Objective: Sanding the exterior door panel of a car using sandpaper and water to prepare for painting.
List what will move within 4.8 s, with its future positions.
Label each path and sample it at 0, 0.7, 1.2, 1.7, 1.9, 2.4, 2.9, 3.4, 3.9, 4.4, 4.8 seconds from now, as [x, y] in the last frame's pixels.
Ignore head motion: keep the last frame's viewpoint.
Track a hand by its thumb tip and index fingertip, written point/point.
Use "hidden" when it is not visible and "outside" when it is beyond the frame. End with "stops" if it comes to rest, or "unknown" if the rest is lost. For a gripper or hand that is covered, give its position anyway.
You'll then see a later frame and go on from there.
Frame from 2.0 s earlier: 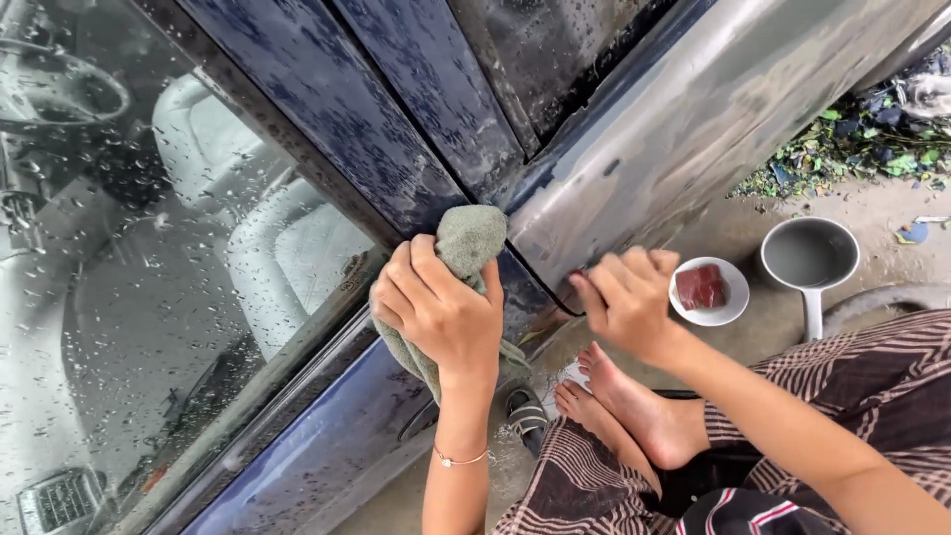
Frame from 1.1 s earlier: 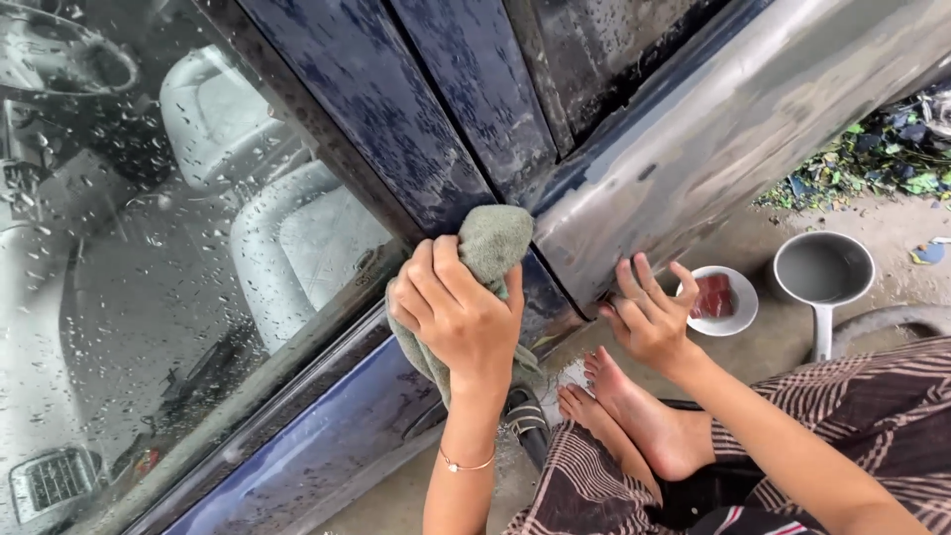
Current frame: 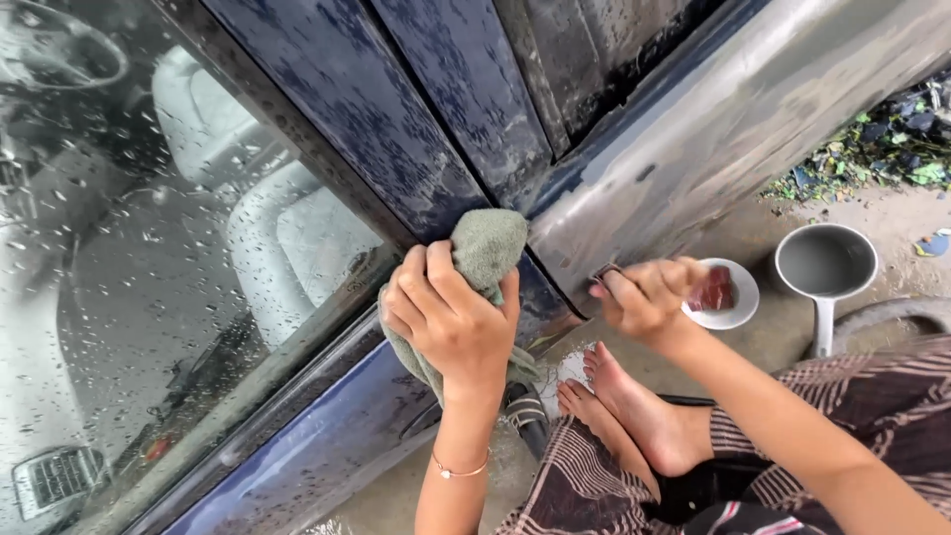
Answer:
folded reddish-brown sandpaper: [608, 276] [601, 277] [631, 248] [665, 216] [632, 259] [656, 219] [644, 185] [633, 206] [647, 181] [606, 249] [581, 293]
left hand: [489, 248]/[443, 236] [491, 241]/[435, 235] [511, 252]/[435, 232] [513, 249]/[447, 235] [514, 250]/[448, 236] [514, 252]/[450, 238] [510, 251]/[450, 239] [512, 270]/[444, 242] [501, 263]/[437, 245] [490, 258]/[433, 244] [488, 255]/[442, 240]
right hand: [597, 282]/[603, 276] [597, 271]/[614, 274] [594, 294]/[605, 234] [663, 217]/[670, 226] [627, 261]/[634, 261] [650, 212]/[648, 219] [644, 186]/[647, 173] [631, 193]/[640, 207] [643, 171]/[647, 202] [604, 239]/[641, 220] [569, 291]/[588, 281]

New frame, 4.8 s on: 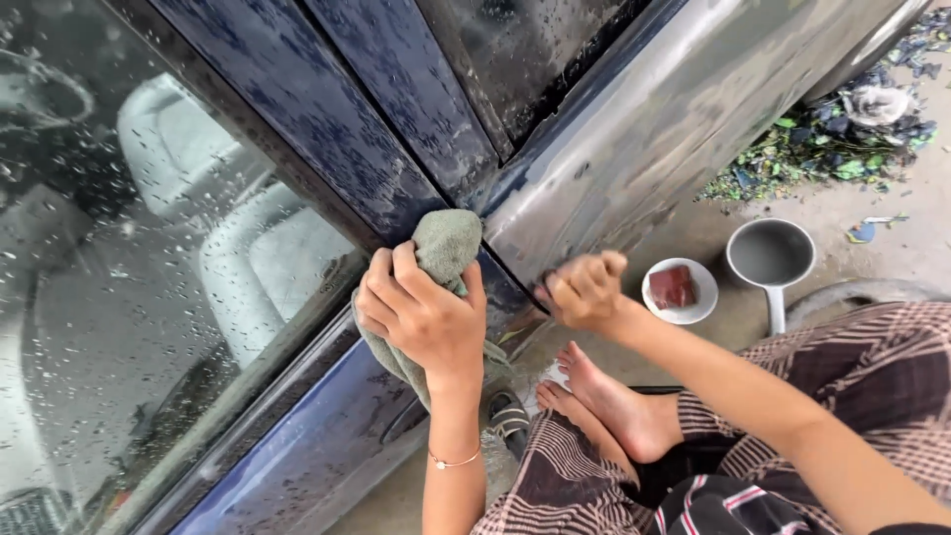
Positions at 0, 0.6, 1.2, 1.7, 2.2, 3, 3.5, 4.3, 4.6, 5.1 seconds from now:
gray-green cloth: [441, 254] [446, 247] [445, 262] [496, 242] hidden hidden hidden hidden hidden hidden
folded reddish-brown sandpaper: [544, 290] [671, 105] [565, 201] [516, 290] [575, 182] outside [687, 113] [580, 277] [590, 271] [598, 281]
left hand: [448, 249]/[408, 239] [456, 243]/[414, 237] [426, 257]/[417, 239] [466, 221]/[463, 178] unknown
right hand: [532, 289]/[549, 279] [641, 123]/[662, 117] [548, 200]/[569, 221] [510, 282]/[524, 279] outside/[455, 4] outside [679, 92]/[688, 120] [567, 274]/[582, 289] [601, 251]/[593, 281] [617, 279]/[625, 275]

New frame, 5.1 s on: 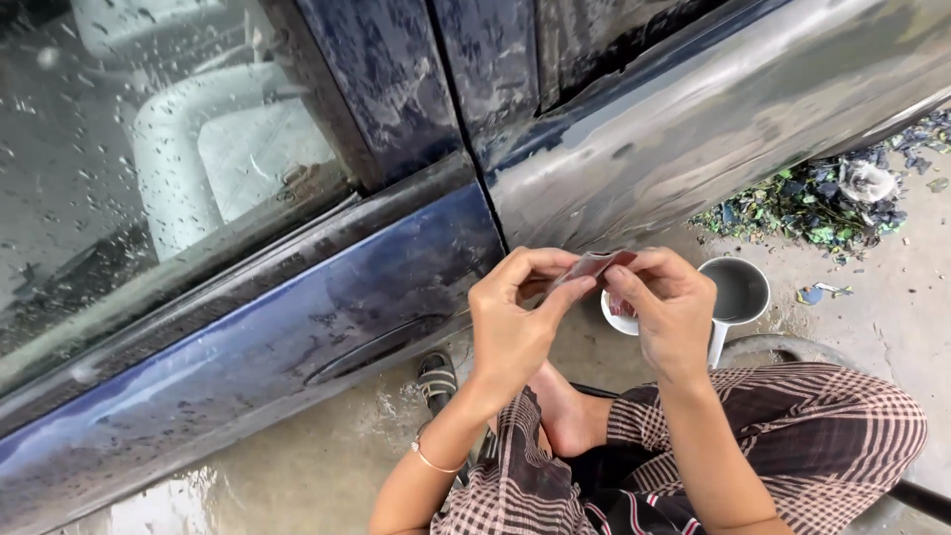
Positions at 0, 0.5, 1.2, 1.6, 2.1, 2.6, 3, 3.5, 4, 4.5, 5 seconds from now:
folded reddish-brown sandpaper: [594, 273] [595, 282] hidden hidden hidden hidden hidden [596, 238] [580, 236] [564, 233] [605, 237]
left hand: [598, 280]/[580, 260] [597, 276]/[573, 276] [556, 268]/[550, 268] [542, 257]/[539, 256] [525, 254]/[526, 254] [532, 247]/[534, 250] [525, 247]/[528, 251] [526, 260]/[527, 261] [520, 259]/[520, 264] [522, 269]/[521, 277] [644, 328]/[635, 263]
right hand: [612, 277]/[621, 275] [615, 277]/[616, 256] [561, 278]/[593, 236] [531, 298]/[565, 251] [539, 329]/[554, 287] [540, 308]/[565, 267] [548, 288]/[588, 248] [554, 263]/[603, 229] [524, 312]/[552, 271] [510, 287]/[572, 216] [723, 310]/[641, 203]

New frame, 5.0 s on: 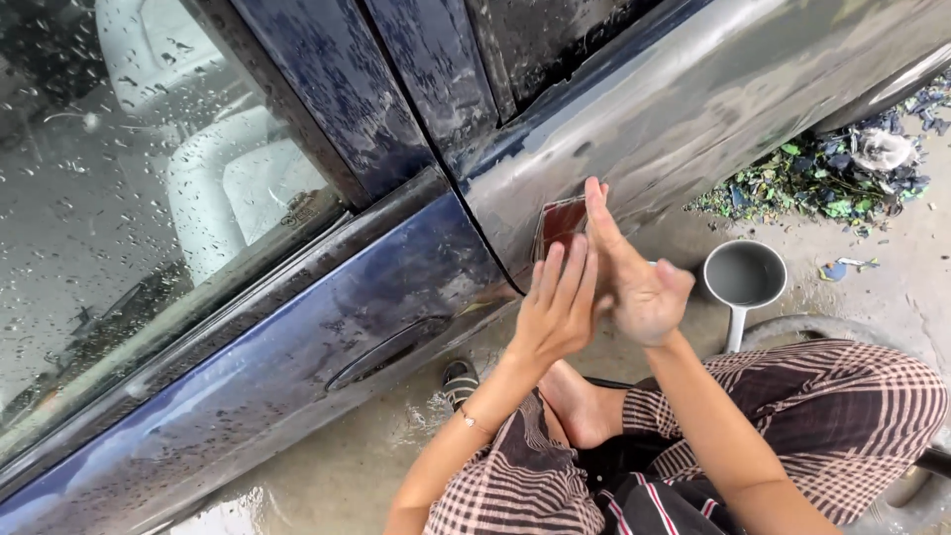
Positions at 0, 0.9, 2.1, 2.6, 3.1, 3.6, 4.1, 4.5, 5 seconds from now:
folded reddish-brown sandpaper: [563, 229] hidden [529, 261] [515, 226] [533, 233] [551, 241] [556, 238] [561, 236] [553, 244]
left hand: [609, 306]/[597, 250] [589, 263]/[562, 235] [582, 274]/[545, 242] [602, 243]/[548, 204] [606, 240]/[546, 202] [602, 253]/[576, 217] [588, 258]/[560, 223] [617, 256]/[589, 212] [603, 258]/[554, 215]
right hand: [658, 278]/[587, 197] [580, 83]/[590, 50] [582, 46]/[592, 50] [609, 42]/[610, 47] unknown

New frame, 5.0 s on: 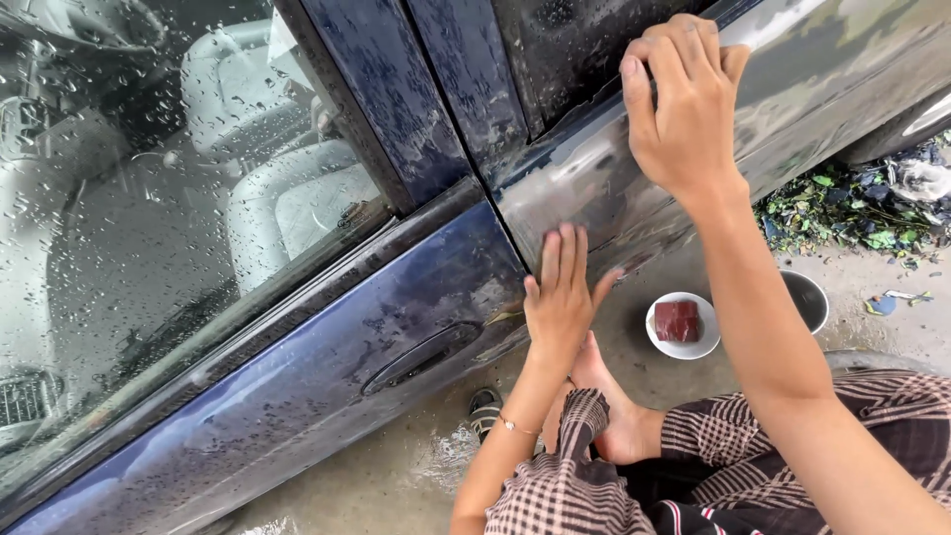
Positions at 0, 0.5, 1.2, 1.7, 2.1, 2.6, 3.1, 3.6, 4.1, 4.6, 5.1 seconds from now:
folded reddish-brown sandpaper: [572, 249] [565, 257] [576, 246] [621, 220] [601, 175] [598, 207] [605, 171] [603, 178] [612, 203] [632, 180] [634, 143]
left hand: [620, 261]/[571, 219] [609, 273]/[564, 241] [625, 270]/[586, 227] [648, 263]/[637, 206] [640, 230]/[613, 165] [634, 244]/[608, 193] [639, 217]/[612, 161] [619, 223]/[620, 170] [629, 236]/[634, 191] [628, 225]/[636, 182] [641, 188]/[640, 137]
right hand: [629, 60]/[628, 57] [627, 61]/[628, 58] [622, 67]/[621, 67] [622, 68]/[625, 64] [631, 67]/[618, 73] [630, 77]/[619, 74] [638, 78]/[621, 70] [635, 82]/[623, 68] [635, 82]/[620, 70] [646, 86]/[619, 71] [743, 66]/[649, 60]

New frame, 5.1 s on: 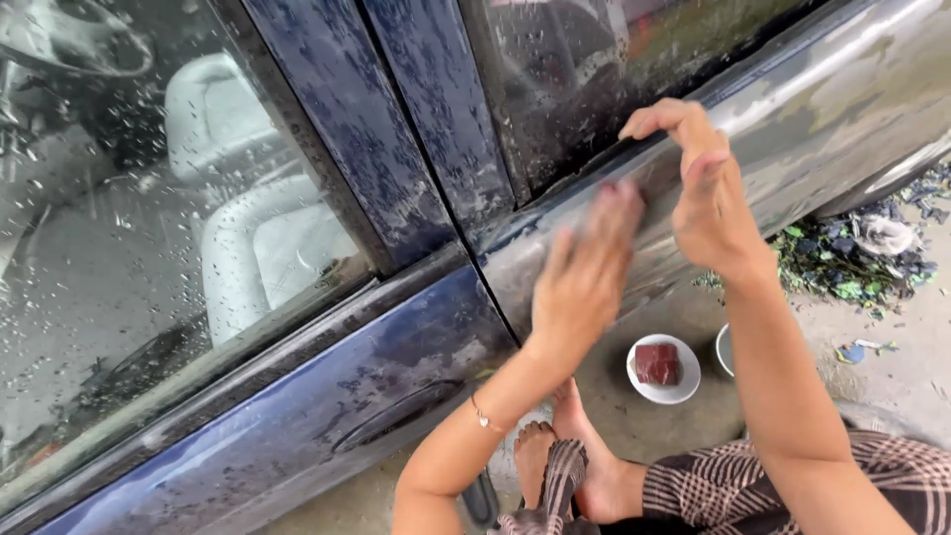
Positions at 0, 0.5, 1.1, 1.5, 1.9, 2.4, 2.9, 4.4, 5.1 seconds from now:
folded reddish-brown sandpaper: [621, 204] [590, 163] [609, 216] [566, 234] [499, 239] [588, 187] [506, 257] hidden [584, 201]
left hand: [628, 248]/[627, 200] [623, 227]/[617, 167] [622, 257]/[620, 210] [614, 286]/[572, 231] [580, 281]/[520, 236] [646, 248]/[598, 185] [579, 304]/[518, 250] [660, 226]/[675, 173] [585, 245]/[584, 194]
right hand: [730, 160]/[637, 131] [770, 104]/[644, 136] [768, 99]/[644, 136] [773, 117]/[650, 134] [749, 126]/[637, 145] [741, 127]/[639, 144] [751, 120]/[633, 153] [745, 135]/[635, 150] [739, 133]/[635, 152]

